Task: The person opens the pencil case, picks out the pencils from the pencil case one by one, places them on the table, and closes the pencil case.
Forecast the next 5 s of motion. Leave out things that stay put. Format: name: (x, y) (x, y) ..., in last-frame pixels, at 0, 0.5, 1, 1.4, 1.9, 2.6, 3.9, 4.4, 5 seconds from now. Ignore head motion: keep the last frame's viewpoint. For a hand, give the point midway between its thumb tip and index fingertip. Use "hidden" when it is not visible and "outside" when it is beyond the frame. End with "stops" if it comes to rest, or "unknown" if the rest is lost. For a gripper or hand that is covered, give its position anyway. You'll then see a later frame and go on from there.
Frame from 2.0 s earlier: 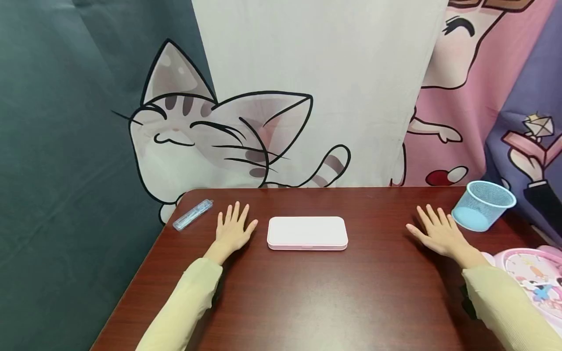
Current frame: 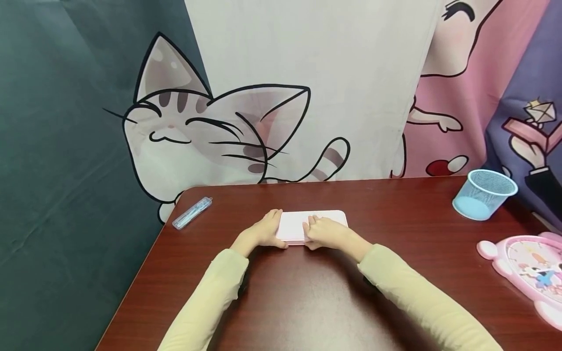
dark blue pencil: hidden hidden hidden hidden hidden hidden (314, 214) (364, 208) (381, 212)
left hand: (284, 228) (283, 228) (283, 228) (283, 227) (275, 211) (277, 211) (279, 218) stops
right hand: (307, 234) (308, 237) (308, 236) (320, 230) (342, 218) (336, 211) (347, 214) (387, 210) (407, 215)

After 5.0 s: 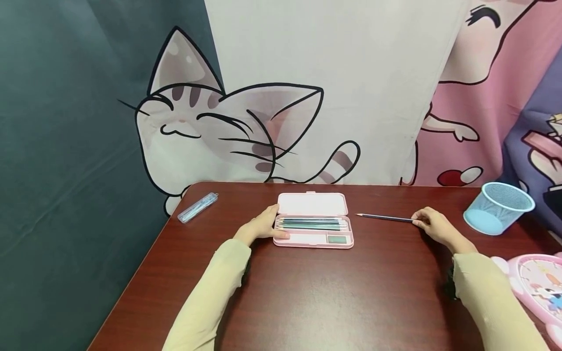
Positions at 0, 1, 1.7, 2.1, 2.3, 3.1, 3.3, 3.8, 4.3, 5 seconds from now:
pale green pencil: hidden hidden hidden hidden (306, 218) (329, 214) (344, 213) (379, 214) (386, 218) (388, 217)
right hand: (415, 223) (407, 216) (333, 223) (327, 226) (327, 226) (356, 217) (368, 216) (404, 220) (407, 223) (402, 217)

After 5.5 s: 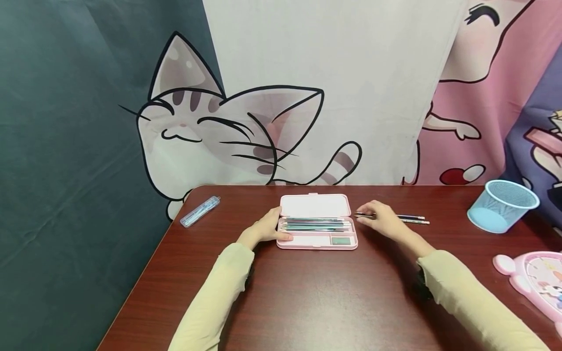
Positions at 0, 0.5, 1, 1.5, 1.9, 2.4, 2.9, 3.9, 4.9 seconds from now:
blue patterned pencil: hidden (315, 219) (315, 220) (344, 214) (383, 214) (389, 220) stops
right hand: (359, 217) (337, 228) (340, 225) (368, 216) (410, 218) (414, 223) (413, 221) (338, 220) (341, 218)

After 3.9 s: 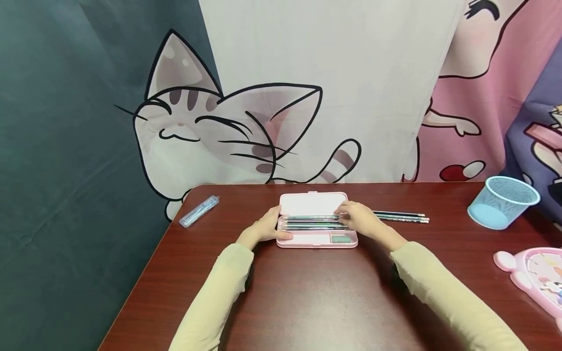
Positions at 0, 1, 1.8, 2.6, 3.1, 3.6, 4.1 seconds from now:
teal pencil: (314, 217) (317, 217) (385, 216) (392, 221) stops
right hand: (338, 218) (340, 216) (410, 220) (417, 224) (368, 219) (333, 224) (339, 221)

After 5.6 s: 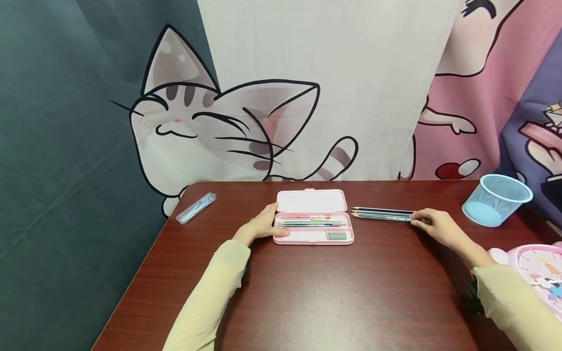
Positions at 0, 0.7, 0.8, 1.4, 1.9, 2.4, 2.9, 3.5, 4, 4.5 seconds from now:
teal striped pencil: hidden hidden hidden (310, 223) (312, 220) (341, 217) (377, 218) (392, 224) stops
right hand: (414, 223) (398, 220) (388, 220) (336, 222) (336, 220) (367, 215) (404, 220) (419, 228) (397, 222) (346, 222)

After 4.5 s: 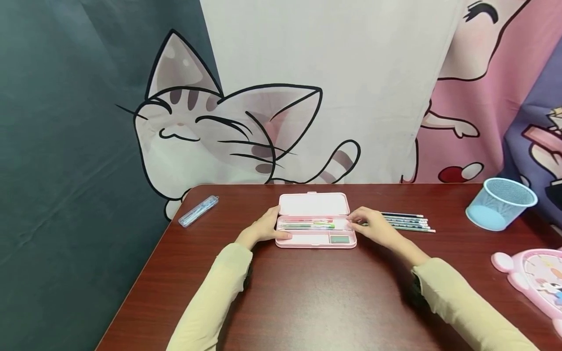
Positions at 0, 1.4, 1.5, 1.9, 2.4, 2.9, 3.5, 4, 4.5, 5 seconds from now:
gray-blue pencil: hidden (353, 226) (360, 226) (386, 227) (394, 228) (395, 230) (411, 234) (411, 234) (411, 234) hidden
right hand: (349, 225) (373, 227) (381, 228) (412, 230) (422, 232) (422, 234) (361, 213) (350, 206) (354, 196) (356, 207)

